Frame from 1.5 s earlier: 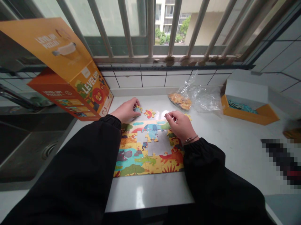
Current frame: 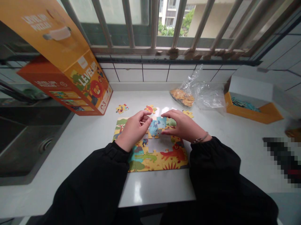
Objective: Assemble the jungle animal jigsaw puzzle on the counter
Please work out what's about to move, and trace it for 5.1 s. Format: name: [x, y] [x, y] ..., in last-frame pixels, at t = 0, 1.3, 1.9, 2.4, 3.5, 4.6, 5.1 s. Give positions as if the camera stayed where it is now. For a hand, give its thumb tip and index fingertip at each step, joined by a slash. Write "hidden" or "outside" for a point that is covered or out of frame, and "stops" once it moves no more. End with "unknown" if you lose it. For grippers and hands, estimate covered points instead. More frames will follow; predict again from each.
blue elephant puzzle piece: [161, 123] [163, 131] stops
yellow puzzle piece with explorer hat: [122, 109] [122, 109] [122, 109] [122, 109] [126, 107] [157, 120] [150, 127]
left hand: [152, 120]/[153, 116] [157, 132]/[158, 132] [157, 133]/[159, 134] [157, 133]/[158, 132] [126, 109]/[122, 109] [154, 123]/[148, 121] [136, 114]/[134, 117]
right hand: [162, 134]/[160, 120] [165, 141]/[164, 129] [172, 125]/[167, 128] [173, 125]/[167, 131] [174, 119]/[170, 122] [160, 126]/[160, 112] [153, 131]/[154, 120]

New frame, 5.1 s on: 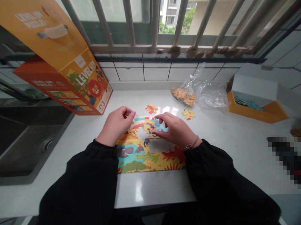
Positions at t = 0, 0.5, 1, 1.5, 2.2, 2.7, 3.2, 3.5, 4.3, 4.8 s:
yellow puzzle piece with explorer hat: [150, 127] [143, 133] stops
yellow puzzle piece: [189, 114] [189, 114] [189, 114] [189, 114] [187, 113] [186, 114] [174, 113] [161, 125] [156, 144] [155, 145]
left hand: [136, 114]/[133, 117] [139, 128]/[135, 128] [138, 132]/[134, 128] [140, 130]/[134, 128] [147, 134]/[136, 131] [146, 126]/[137, 129] stops
right hand: [153, 132]/[155, 121] [147, 138]/[148, 128] [148, 138]/[148, 128] [148, 136]/[147, 134] [184, 115]/[188, 111] [186, 117]/[189, 111] [174, 119]/[179, 109] [165, 131]/[165, 121] [161, 149]/[157, 142] [158, 151]/[154, 145]

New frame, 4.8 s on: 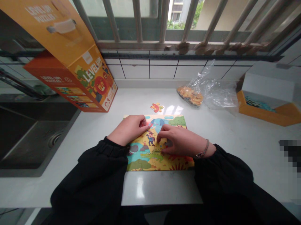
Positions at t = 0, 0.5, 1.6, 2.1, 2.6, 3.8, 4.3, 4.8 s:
orange lion puzzle piece: [157, 108] [157, 108] [156, 107] [167, 126] [175, 144] stops
right hand: [163, 151]/[159, 144] [164, 142]/[158, 144] [156, 110]/[160, 103] [172, 129]/[171, 121] [181, 148]/[177, 146] [175, 151]/[170, 146] [174, 150]/[167, 148] [175, 145]/[168, 145]

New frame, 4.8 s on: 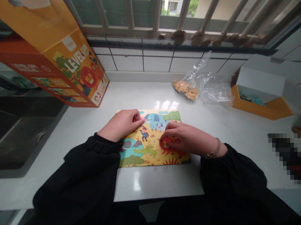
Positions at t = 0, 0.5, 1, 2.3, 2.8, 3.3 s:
jungle animal jigsaw puzzle: [149, 136] [149, 136] [149, 136] [143, 109] [142, 102] [141, 102]
left hand: [145, 120]/[137, 123] [144, 120]/[137, 123] [145, 121]/[137, 123] [154, 124]/[154, 112] [152, 113]/[152, 107] [151, 112]/[151, 109]
right hand: [169, 141]/[162, 140] [179, 133]/[171, 141] [177, 138]/[169, 147] [192, 104]/[191, 98] [191, 92]/[194, 87] [196, 90]/[196, 82]

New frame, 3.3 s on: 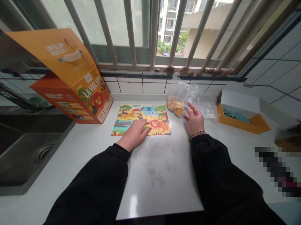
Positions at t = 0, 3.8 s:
clear plastic bag: [180, 100] [161, 131]
left hand: [150, 128]/[150, 125] [145, 120]/[146, 124]
right hand: [188, 109]/[187, 103] [158, 122]/[155, 120]

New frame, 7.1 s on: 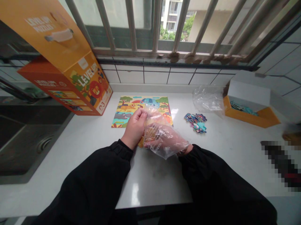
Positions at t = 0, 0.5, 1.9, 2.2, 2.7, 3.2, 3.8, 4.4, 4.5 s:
clear plastic bag: [160, 132] [167, 121] [153, 112] [155, 112] [174, 96] [205, 91] stops
small bunch of blue puzzle pieces: [196, 122] [196, 122] [196, 122] [196, 122] [196, 122] [196, 122] [195, 121] [191, 117] [192, 119]
large bunch of colorful orange-backed puzzle pieces: [150, 133] [162, 124] [178, 133] [181, 137] stops
left hand: [147, 113]/[146, 119] [153, 115]/[156, 118] [134, 106]/[135, 109] [136, 105]/[137, 109] [141, 106]/[143, 108] [148, 111]/[146, 112] [150, 115]/[148, 116] [152, 119]/[152, 119] [154, 120]/[154, 121]
right hand: [145, 145]/[143, 134] [156, 127]/[155, 116] [173, 149]/[170, 137] [178, 143]/[182, 125] [186, 104]/[187, 100] [205, 106]/[218, 90] [195, 113]/[200, 111] [189, 118]/[191, 115] [190, 120]/[192, 115]

